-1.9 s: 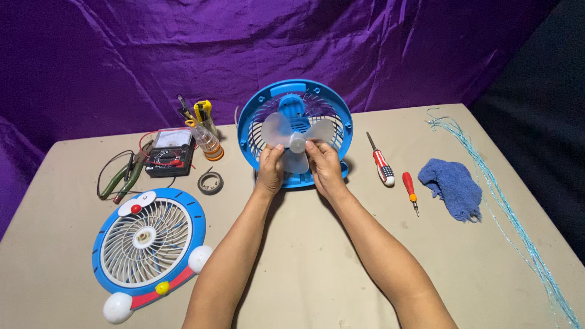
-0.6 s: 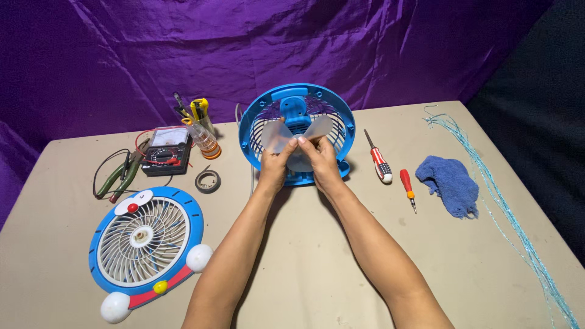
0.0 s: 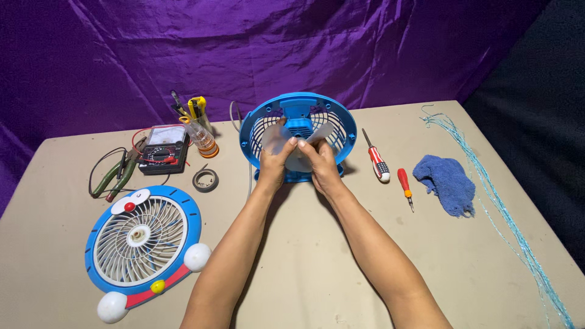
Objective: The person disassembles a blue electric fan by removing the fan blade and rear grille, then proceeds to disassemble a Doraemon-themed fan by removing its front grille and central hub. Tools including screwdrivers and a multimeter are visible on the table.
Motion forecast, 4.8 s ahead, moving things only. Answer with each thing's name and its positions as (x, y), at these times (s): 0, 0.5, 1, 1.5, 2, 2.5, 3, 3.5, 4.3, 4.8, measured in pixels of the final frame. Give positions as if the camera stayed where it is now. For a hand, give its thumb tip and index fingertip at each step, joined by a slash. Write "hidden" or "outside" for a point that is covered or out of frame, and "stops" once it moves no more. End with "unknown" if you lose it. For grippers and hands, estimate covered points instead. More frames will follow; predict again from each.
blue fan body with rear grille: (298, 130) (301, 130) (301, 130) (306, 113) (316, 105) (319, 104) (318, 109) (317, 115) (299, 116) (279, 124)
translucent three-blade fan propeller: (297, 142) (298, 142) (297, 142) (297, 141) (297, 134) (326, 121) (345, 120) (347, 124) (337, 125) (322, 122)
left hand: (295, 140)/(284, 121) (295, 140)/(291, 135) (293, 141)/(292, 133) (299, 139)/(302, 141) (303, 134)/(304, 129) (313, 139)/(306, 129) (318, 143)/(309, 136) (319, 151)/(307, 143) (261, 133)/(252, 128) (245, 141)/(239, 134)
right hand: (303, 142)/(303, 139) (298, 138)/(303, 143) (302, 137)/(301, 146) (304, 138)/(299, 139) (310, 129)/(302, 132) (327, 122)/(319, 124) (341, 121)/(342, 123) (346, 124)/(342, 124) (328, 127)/(336, 127) (317, 130)/(321, 123)

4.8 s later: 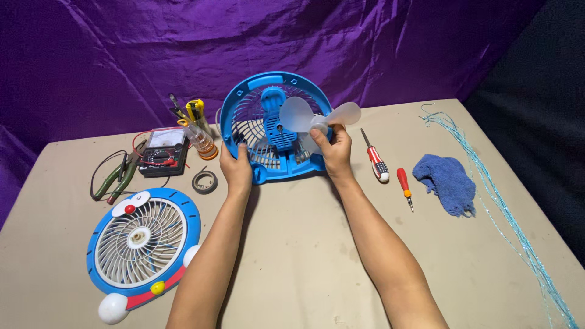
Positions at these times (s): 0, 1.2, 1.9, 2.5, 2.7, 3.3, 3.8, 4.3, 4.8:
blue fan body with rear grille: (276, 126) (287, 131) (291, 129) (291, 129) (291, 129) (291, 129) (291, 129) (287, 131) (284, 130)
translucent three-blade fan propeller: (318, 123) (333, 125) (297, 140) (170, 193) (161, 194) (156, 197) (161, 195) (166, 194) (166, 194)
left hand: (243, 144)/(237, 137) (254, 146)/(242, 133) (240, 158)/(221, 139) (122, 201)/(124, 191) (117, 207)/(115, 199) (116, 198)/(113, 193) (167, 157)/(161, 149) (243, 136)/(241, 124) (233, 133)/(219, 125)
right hand: (313, 132)/(317, 124) (328, 131)/(333, 124) (292, 155)/(299, 144) (177, 197)/(174, 205) (168, 201)/(175, 205) (177, 203)/(178, 197) (262, 150)/(257, 147) (332, 127)/(334, 114) (327, 122)/(322, 117)

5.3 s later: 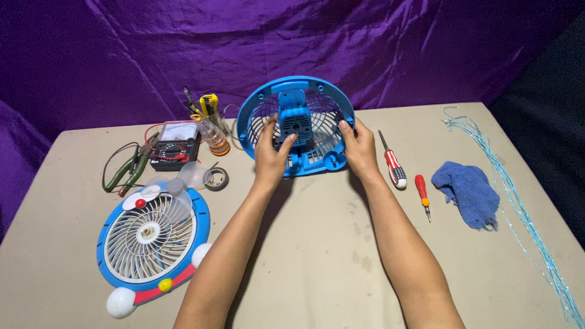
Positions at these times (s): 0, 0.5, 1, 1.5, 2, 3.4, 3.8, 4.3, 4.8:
blue fan body with rear grille: (296, 125) (295, 124) (298, 126) (301, 128) (297, 133) (315, 134) (301, 128) (310, 121) (304, 113)
small cream knob: hidden hidden hidden hidden hidden (349, 133) (335, 138) (333, 134) (331, 135)
left hand: (294, 134)/(275, 114) (295, 132)/(279, 113) (300, 137)/(284, 114) (303, 140)/(286, 115) (310, 130)/(296, 109) (316, 103)/(332, 101) (291, 97)/(310, 100) (308, 132)/(296, 109) (322, 154)/(326, 127)
right hand: (341, 121)/(336, 123) (340, 124)/(336, 120) (343, 124)/(345, 117) (346, 126)/(349, 123) (330, 146)/(342, 123) (366, 134)/(361, 131) (340, 147)/(340, 134) (331, 138)/(337, 132) (329, 140)/(333, 134)

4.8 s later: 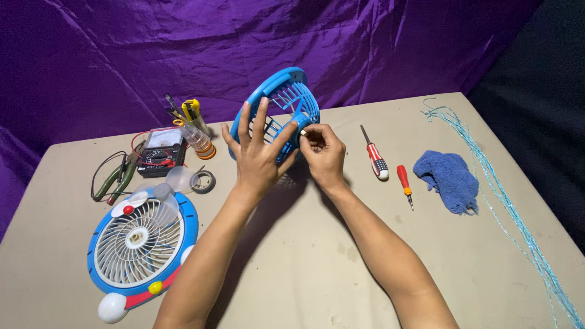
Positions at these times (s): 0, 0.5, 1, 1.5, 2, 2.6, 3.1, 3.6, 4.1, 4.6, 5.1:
blue fan body with rear grille: (279, 114) (283, 114) (277, 114) (268, 121) (352, 177) (352, 177) (352, 177) (352, 177) (359, 177) (351, 175) (339, 146)
small cream knob: (303, 133) (305, 138) (307, 126) (281, 147) (230, 190) (178, 224) stops
left hand: (297, 151)/(296, 125) (292, 153)/(293, 127) (288, 152)/(286, 126) (264, 174)/(261, 148) (192, 179)/(192, 166) (136, 195)/(140, 183) (159, 183)/(163, 173) (238, 158)/(242, 150) (316, 140)/(311, 134) (308, 160)/(295, 140) (296, 161)/(298, 150)
right hand: (302, 137)/(306, 131) (299, 140)/(309, 139) (317, 127)/(305, 118) (285, 150)/(276, 142) (226, 196)/(224, 191) (168, 229)/(168, 223) (180, 221)/(179, 216) (288, 155)/(290, 143) (410, 167)/(427, 167) (396, 141)/(403, 137) (385, 106)/(400, 92)

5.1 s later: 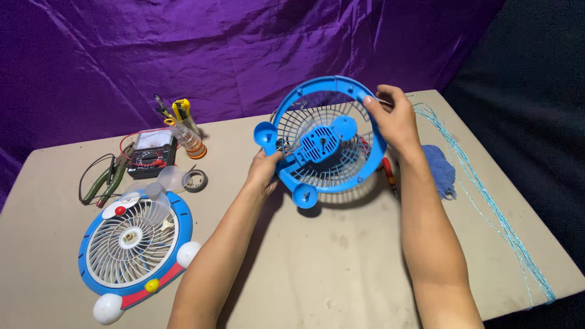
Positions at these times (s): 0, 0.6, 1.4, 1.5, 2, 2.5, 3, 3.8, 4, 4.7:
blue fan body with rear grille: (324, 139) (290, 99) (281, 87) (283, 87) (281, 94) (273, 91) (266, 90) stops
grey power cord with plug: (182, 172) (182, 172) (225, 162) (228, 161) (241, 158) (237, 161) (238, 159) (254, 148) (259, 142) (269, 141)
left hand: (284, 155)/(286, 145) (266, 140)/(260, 129) (249, 150)/(247, 145) (241, 141)/(236, 142) (226, 137)/(222, 139) (230, 145)/(225, 145) (232, 146)/(227, 146) (234, 140)/(233, 140) (237, 142)/(240, 143) (240, 157)/(240, 156)
right hand: (366, 99)/(379, 86) (314, 132)/(311, 120) (313, 106)/(310, 104) (315, 105)/(313, 104) (312, 108)/(309, 101) (304, 98)/(304, 85) (297, 97)/(296, 93) (285, 176)/(286, 172) (300, 149)/(299, 147) (314, 134)/(311, 130)

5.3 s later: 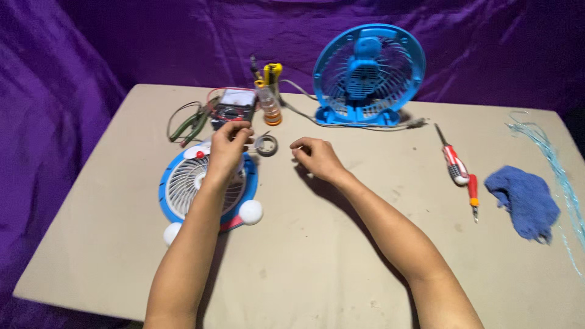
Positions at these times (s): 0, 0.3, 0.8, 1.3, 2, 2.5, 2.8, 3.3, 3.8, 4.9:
translucent three-blade fan propeller: (232, 144) (232, 144) (230, 143) (246, 133) (252, 142) (251, 148) (251, 152) (251, 158) stops
Doraemon front grille: (203, 183) (203, 183) (205, 182) (203, 181) (183, 173) (217, 156) (279, 154) (358, 171) (368, 172) (361, 169)
small cream knob: (235, 177) (235, 177) (235, 177) (235, 177) (235, 177) (235, 177) (235, 177) (235, 177) (235, 177) (282, 160)
left hand: (247, 130)/(250, 125) (195, 146)/(197, 142) (193, 154)/(187, 148) (198, 156)/(193, 150) (160, 139)/(153, 130) (195, 120)/(186, 109) (260, 120)/(254, 112) (360, 140)/(350, 137) (374, 145)/(367, 142) (249, 148)/(250, 140)
right hand: (295, 152)/(294, 147) (243, 155)/(245, 147) (220, 151)/(227, 134) (238, 139)/(245, 124) (248, 150)/(248, 132) (250, 159)/(248, 151) (336, 115)/(324, 121) (400, 152)/(391, 150) (408, 163)/(411, 163) (276, 162)/(273, 149)

